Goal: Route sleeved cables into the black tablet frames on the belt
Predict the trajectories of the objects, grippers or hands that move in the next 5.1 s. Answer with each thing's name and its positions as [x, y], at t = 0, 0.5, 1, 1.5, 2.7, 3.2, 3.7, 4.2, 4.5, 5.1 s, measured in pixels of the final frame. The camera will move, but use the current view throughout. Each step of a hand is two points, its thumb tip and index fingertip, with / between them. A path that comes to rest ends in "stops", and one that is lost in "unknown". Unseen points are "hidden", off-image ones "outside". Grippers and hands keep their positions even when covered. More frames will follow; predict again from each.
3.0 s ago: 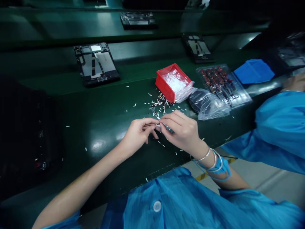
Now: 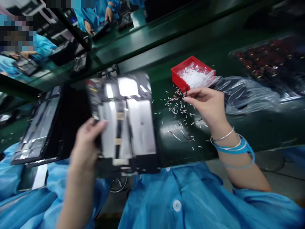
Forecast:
black tablet frame: [124, 124] [153, 139] [153, 139] [153, 139] [153, 139] [153, 139] [153, 139] [153, 139] [153, 139] [136, 102]
thin black cable: [184, 95] [133, 133] [132, 139] [133, 139] [132, 133] [132, 133] [132, 132] [132, 131] [130, 138] [126, 98]
left hand: [111, 118]/[107, 117] [126, 142]/[123, 138] [127, 153]/[132, 144] [127, 154]/[133, 144] [135, 155]/[138, 142] [133, 154]/[137, 141] [134, 154]/[138, 142] [135, 149]/[138, 139] [123, 147]/[123, 136] [127, 115]/[124, 105]
right hand: [182, 99]/[184, 95] [133, 130]/[135, 128] [131, 134]/[133, 134] [134, 132]/[137, 132] [136, 131]/[137, 132] [136, 131]/[138, 131] [135, 128]/[136, 128] [136, 127]/[135, 126] [157, 128]/[159, 125] [185, 135]/[185, 137]

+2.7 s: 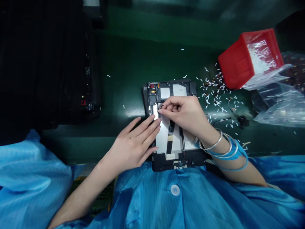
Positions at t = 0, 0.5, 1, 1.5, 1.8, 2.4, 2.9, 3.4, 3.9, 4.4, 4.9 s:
black tablet frame: [173, 126] [173, 126] [173, 126] [173, 126] [173, 126] [183, 61] outside stops
thin black cable: [159, 113] [159, 113] [159, 111] [159, 110] [160, 121] [182, 40] hidden hidden hidden hidden hidden
thin black cable: hidden hidden hidden hidden hidden [223, 133] [235, 137] [231, 125] [226, 113] [216, 102] [211, 102]
left hand: [159, 146]/[162, 127] [155, 144]/[161, 127] [157, 144]/[162, 128] [160, 138]/[163, 124] [143, 132]/[148, 115] [167, 79]/[163, 56] [193, 31]/[193, 16] [241, 121]/[226, 131] [226, 117]/[227, 126] [212, 105]/[216, 104] [219, 106]/[213, 86]
right hand: [159, 110]/[162, 112] [159, 110]/[162, 112] [160, 106]/[161, 107] [161, 104]/[160, 102] [202, 117]/[201, 112] [227, 133]/[222, 134] [234, 133]/[230, 136] [238, 127]/[229, 132] [237, 116]/[226, 117] [263, 84]/[247, 88] [222, 98]/[210, 103]

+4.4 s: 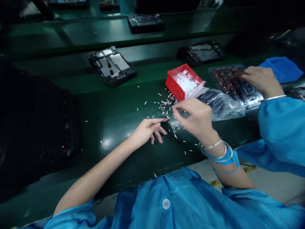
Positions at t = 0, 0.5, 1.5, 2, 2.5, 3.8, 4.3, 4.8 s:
black tablet frame: [203, 52] [203, 52] [203, 52] [203, 52] [199, 48] [148, 136] stops
thin black cable: [164, 120] [158, 123] [163, 118] [203, 107] [214, 103] [133, 141] [128, 136] [129, 135]
left hand: [161, 124]/[168, 121] [163, 125]/[161, 109] [167, 127]/[168, 111] [187, 52]/[181, 52] [191, 43]/[185, 47] [122, 173]/[128, 170] [114, 155]/[124, 142] [122, 153]/[126, 140]
right hand: [178, 106]/[173, 109] [159, 120]/[157, 124] [166, 116]/[164, 118] [210, 106]/[204, 104] [225, 105]/[209, 105] [130, 138]/[134, 133] [127, 130]/[129, 129] [128, 128]/[131, 128]

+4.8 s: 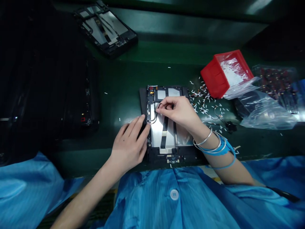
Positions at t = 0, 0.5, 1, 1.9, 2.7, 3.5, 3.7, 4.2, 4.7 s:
black tablet frame: [168, 125] [168, 125] [168, 125] [172, 125] [172, 46] outside stops
thin black cable: [155, 118] [156, 115] [156, 111] [157, 119] [155, 37] hidden hidden hidden hidden
thin black cable: hidden hidden hidden hidden [220, 121] [208, 119] [205, 117] [196, 105] [198, 109]
left hand: [145, 137]/[150, 124] [156, 141]/[155, 123] [154, 141]/[156, 124] [154, 123]/[163, 109] [162, 48]/[154, 42] [210, 122]/[207, 118] [204, 119]/[204, 118] [196, 108]/[197, 103] [201, 109]/[209, 92]
right hand: [156, 111]/[159, 112] [156, 110]/[157, 110] [159, 106]/[158, 107] [197, 113]/[193, 112] [227, 124]/[223, 123] [211, 114]/[210, 117] [213, 114]/[209, 115] [257, 82]/[249, 77] [205, 105]/[199, 110]

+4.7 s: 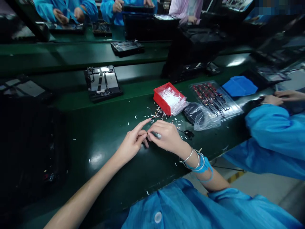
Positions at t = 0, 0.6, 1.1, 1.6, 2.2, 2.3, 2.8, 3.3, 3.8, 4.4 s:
black tablet frame: hidden hidden outside [69, 137] [132, 157] stops
thin black cable: [147, 134] [150, 142] [158, 129] [180, 113] [120, 163] [119, 161] [119, 161] [119, 158] [117, 153] [117, 151]
left hand: [148, 134]/[152, 120] [123, 151]/[120, 127] unknown
right hand: [150, 130]/[149, 134] [153, 137]/[146, 140] [160, 129]/[154, 127] [174, 118]/[175, 112] [117, 156]/[120, 152] [115, 155]/[118, 151] [116, 151]/[117, 151] [118, 149]/[118, 149] [117, 148]/[117, 149] [117, 146]/[117, 147]

